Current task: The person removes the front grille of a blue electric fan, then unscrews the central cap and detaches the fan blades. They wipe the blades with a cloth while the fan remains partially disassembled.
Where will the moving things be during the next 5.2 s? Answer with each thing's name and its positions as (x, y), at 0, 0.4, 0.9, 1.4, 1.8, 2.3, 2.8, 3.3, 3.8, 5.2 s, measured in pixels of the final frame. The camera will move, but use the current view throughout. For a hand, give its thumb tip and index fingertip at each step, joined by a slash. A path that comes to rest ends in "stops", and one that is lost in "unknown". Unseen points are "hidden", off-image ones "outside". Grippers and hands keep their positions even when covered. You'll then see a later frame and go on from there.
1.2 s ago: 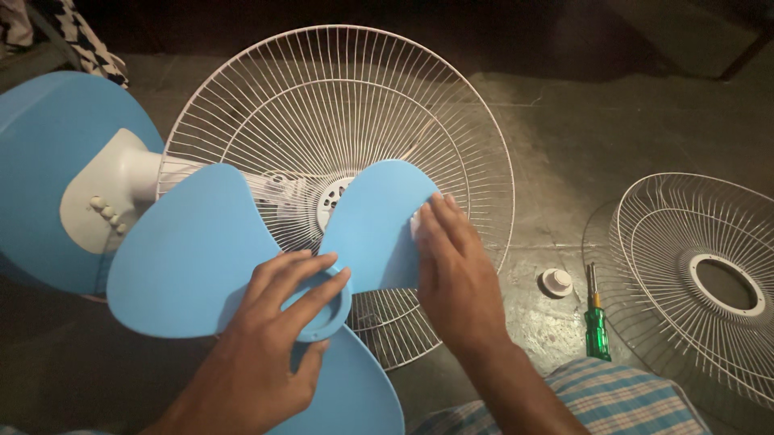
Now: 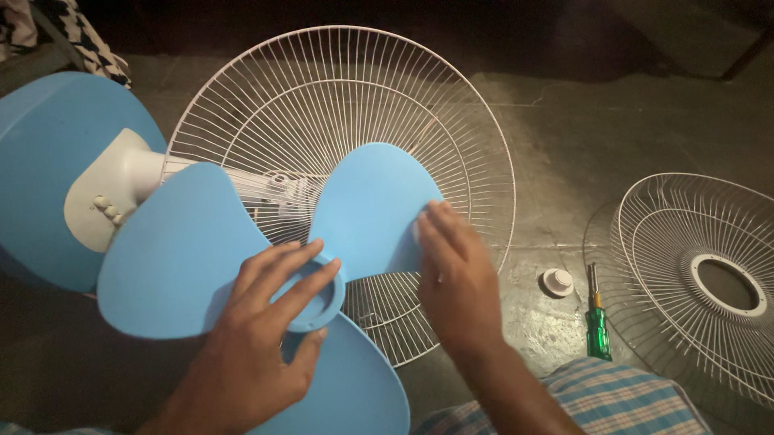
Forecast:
blue three-blade fan propeller: (305, 292) (305, 292) (303, 289) (318, 302) (331, 310) (339, 314) (335, 313) (327, 309) (325, 310) (314, 295)
small white cloth: (418, 228) (417, 231) (416, 233) (444, 222) (449, 217) (455, 208) (447, 208) (439, 208) (432, 208) (391, 233)
left hand: (320, 335)/(337, 265) (322, 335)/(337, 267) (322, 334)/(335, 270) (332, 347)/(355, 288) (339, 360)/(369, 306) (338, 363)/(374, 317) (334, 364)/(362, 318) (334, 361)/(351, 305) (336, 355)/(359, 272) (326, 340)/(329, 242)
right hand: (424, 238)/(416, 219) (374, 300)/(347, 265) (424, 241)/(413, 227) (451, 225)/(447, 205) (455, 220)/(451, 199) (467, 216)/(457, 189) (389, 277)/(364, 231) (390, 266)/(364, 234) (437, 222)/(436, 189) (406, 259)/(388, 230)

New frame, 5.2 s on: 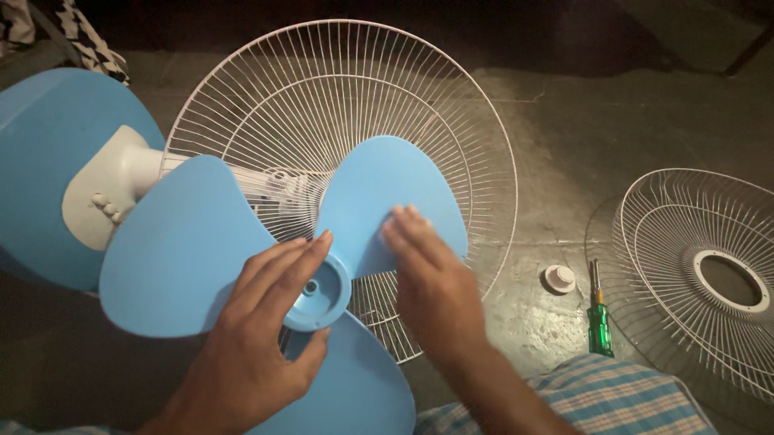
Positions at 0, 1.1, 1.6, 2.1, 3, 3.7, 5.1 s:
blue three-blade fan propeller: (312, 290) (307, 283) (303, 279) (291, 267) (289, 287) (307, 292) (314, 307)
small white cloth: (389, 228) (396, 226) (430, 236) (461, 245) hidden hidden hidden
left hand: (324, 336)/(326, 236) (325, 326)/(322, 235) (320, 320)/(317, 231) (318, 304)/(298, 227) (329, 316)/(289, 239) (340, 327)/(311, 247) (340, 341)/(318, 260)
right hand: (405, 255)/(387, 225) (413, 250)/(397, 223) (401, 261)/(380, 240) (454, 249)/(444, 229) (444, 239)/(419, 250) (455, 222)/(433, 250) (365, 314)/(336, 274)

